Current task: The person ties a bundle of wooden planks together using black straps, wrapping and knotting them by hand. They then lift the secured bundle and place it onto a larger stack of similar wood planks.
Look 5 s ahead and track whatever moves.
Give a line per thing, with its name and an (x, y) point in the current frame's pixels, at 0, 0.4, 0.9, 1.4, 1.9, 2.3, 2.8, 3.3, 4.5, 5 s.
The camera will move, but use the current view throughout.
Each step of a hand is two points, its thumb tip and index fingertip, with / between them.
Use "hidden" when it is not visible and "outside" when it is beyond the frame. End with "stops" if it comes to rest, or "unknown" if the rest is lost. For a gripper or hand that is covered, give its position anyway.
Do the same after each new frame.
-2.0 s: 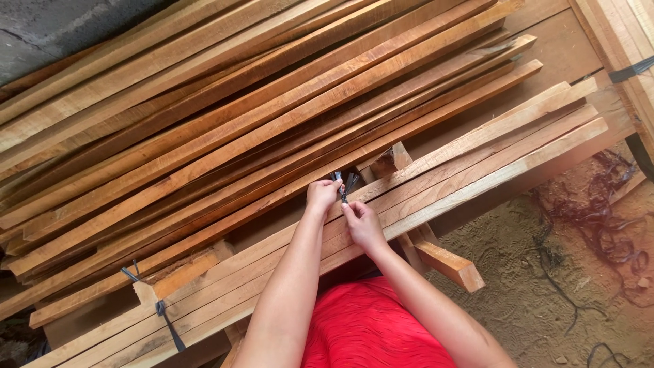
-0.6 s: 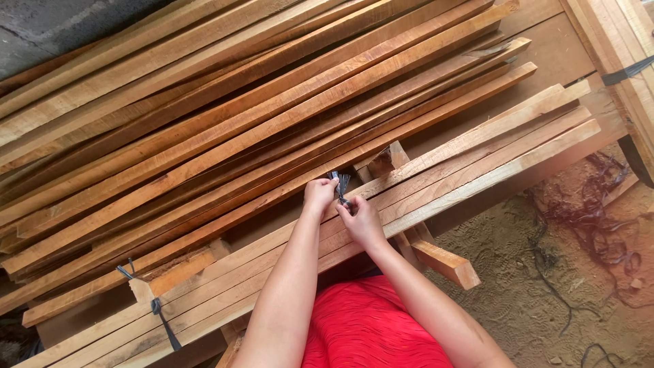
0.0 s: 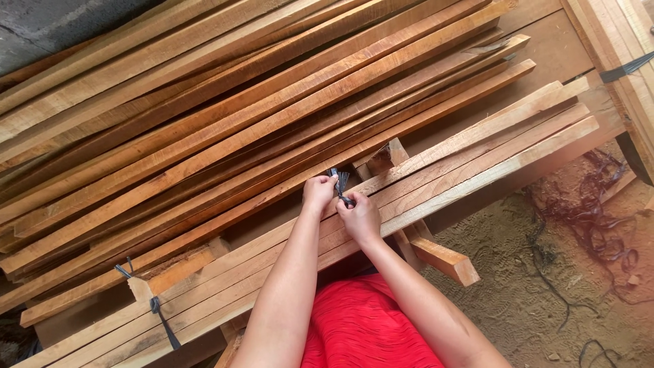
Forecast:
left hand: (336, 176)/(336, 183) (336, 176)/(335, 184) (335, 176)/(334, 184) (336, 176)/(335, 182) (336, 176)/(335, 181) (336, 175)/(335, 181) (335, 173)/(335, 184) (334, 173)/(335, 181) (334, 187)/(334, 186) (332, 189)/(334, 191)
right hand: (339, 201)/(344, 204) (339, 206)/(344, 207) (340, 206)/(346, 208) (334, 200)/(343, 206) (341, 206)/(345, 203) (347, 201)/(348, 199) (346, 207)/(348, 200) (342, 188)/(349, 176) (329, 181)/(336, 178) (327, 174)/(332, 178)

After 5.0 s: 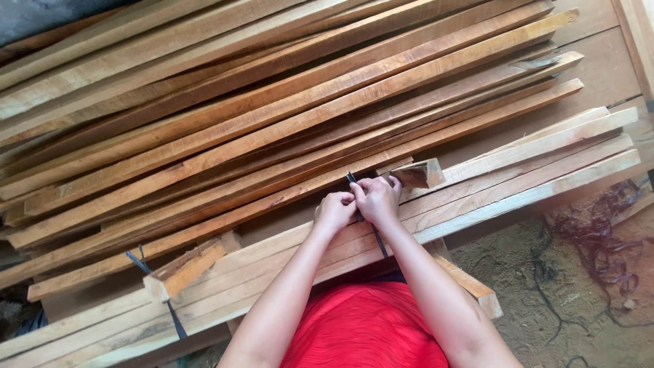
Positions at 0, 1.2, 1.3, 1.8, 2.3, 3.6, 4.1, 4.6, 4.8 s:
tied bundle of wooden planks: (333, 244) (333, 244) (333, 244) (333, 244) (346, 229) (312, 238) (316, 233) stops
black strap: (361, 213) (371, 201) stops
left hand: (357, 201)/(358, 202) (300, 247)/(293, 238) (276, 271)/(273, 260) outside (107, 355)/(142, 335) (247, 297)/(259, 290) (240, 283)/(256, 275) (249, 298)/(268, 288) (285, 297)/(289, 283)
right hand: (354, 186)/(358, 189) (330, 249)/(333, 223) (305, 270)/(298, 253) (142, 336)/(131, 303) (96, 325)/(143, 291) (237, 283)/(264, 241) (246, 272)/(269, 240) (255, 267)/(285, 243) (258, 289)/(290, 253)

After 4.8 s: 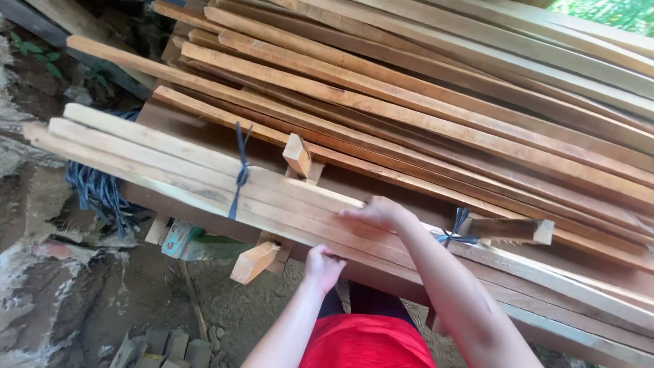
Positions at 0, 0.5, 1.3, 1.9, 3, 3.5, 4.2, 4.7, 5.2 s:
tied bundle of wooden planks: (353, 230) (340, 258) (340, 260) (336, 253) (346, 270) (343, 266) (343, 269) (351, 265) (359, 262)
left hand: (329, 248)/(336, 241) (332, 288)/(338, 283) (342, 248)/(336, 253) (444, 251)/(422, 252) (473, 283)/(461, 274) (424, 258)/(423, 250) (347, 249)/(343, 250) (237, 209)/(202, 182) (186, 213)/(205, 208)
right hand: (341, 218)/(365, 215) (322, 281)/(353, 254) (382, 258)/(400, 275) (463, 313)/(439, 304) (494, 299)/(464, 287) (432, 302)/(428, 301) (347, 245)/(350, 251) (268, 211)/(271, 206) (195, 193)/(214, 205)

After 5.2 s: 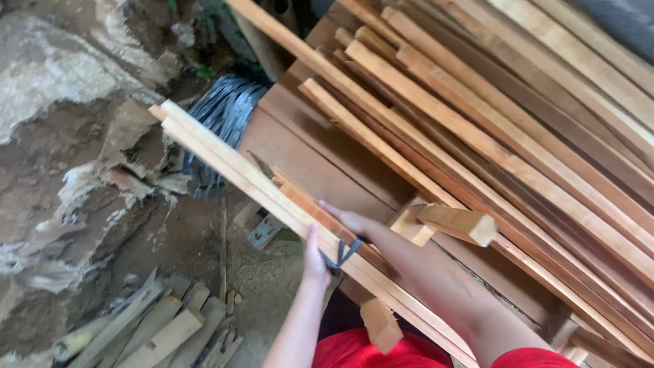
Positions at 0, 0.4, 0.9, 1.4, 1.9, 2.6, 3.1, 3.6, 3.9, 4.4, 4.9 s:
tied bundle of wooden planks: (424, 312) (424, 314) (425, 319) (430, 336) (450, 338) (453, 329) (474, 349) (476, 335) (473, 335) stops
left hand: (309, 227)/(316, 219) (316, 223)/(305, 222) (296, 255)/(309, 248) (422, 336)/(408, 331) (450, 327)/(425, 320) (425, 327)/(411, 323) (469, 349)/(484, 325) outside/(559, 341) outside/(544, 354) outside/(538, 345) outside/(548, 351)
right hand: (320, 206)/(321, 215) (317, 198)/(316, 214) (404, 247)/(400, 251) (441, 311)/(436, 325) (471, 315)/(467, 322) (478, 322)/(489, 319) outside/(528, 360) outside outside outside outside

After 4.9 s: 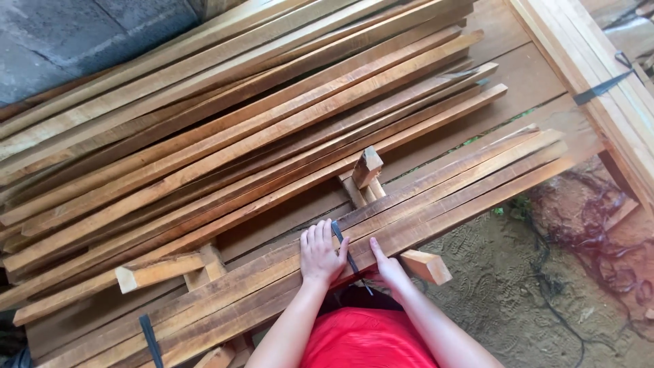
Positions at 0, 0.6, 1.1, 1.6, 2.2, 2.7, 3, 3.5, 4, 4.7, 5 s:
tied bundle of wooden planks: (288, 274) (286, 272) (276, 274) (250, 297) (229, 299) (224, 302) (212, 306) (265, 291) (270, 285) (277, 310) (273, 318)
left hand: (348, 236)/(326, 217) (286, 262)/(260, 245) (283, 265)/(259, 249) (196, 328)/(188, 313) outside outside/(151, 362) outside/(140, 364) (266, 336)/(275, 332) (274, 318)/(279, 309) (297, 335)/(304, 327) (303, 306)/(309, 307)
right hand: (374, 238)/(370, 256) (272, 239)/(304, 236) (271, 258)/(299, 245) (219, 310)/(206, 289) (93, 354)/(139, 321) (96, 352)/(137, 320) (91, 346)/(94, 325) (255, 278)/(289, 258) (253, 289)/(284, 260) (272, 342)/(279, 293) (285, 320)/(277, 294)

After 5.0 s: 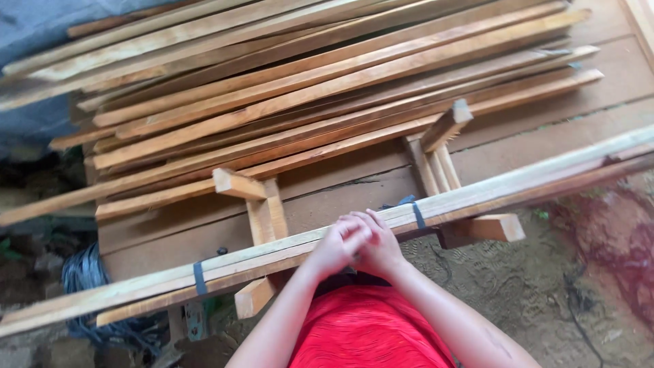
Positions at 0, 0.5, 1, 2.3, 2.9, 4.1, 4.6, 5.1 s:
tied bundle of wooden planks: (337, 242) (355, 228) (365, 225) (364, 233) (357, 237) (314, 252) (292, 247) (276, 251)
left hand: (368, 235)/(372, 239) (450, 181)/(437, 188) (453, 178)/(436, 193) (367, 248)/(370, 214) (342, 250)/(346, 222) (314, 289)/(303, 269) (128, 302)/(165, 281) (137, 307)/(175, 278)
right hand: (346, 248)/(343, 223) (453, 211)/(442, 209) (451, 192)/(433, 198) (411, 233)/(407, 209) (381, 256)/(378, 221) (316, 263)/(325, 231) (161, 280)/(183, 250) (151, 281)/(183, 259)

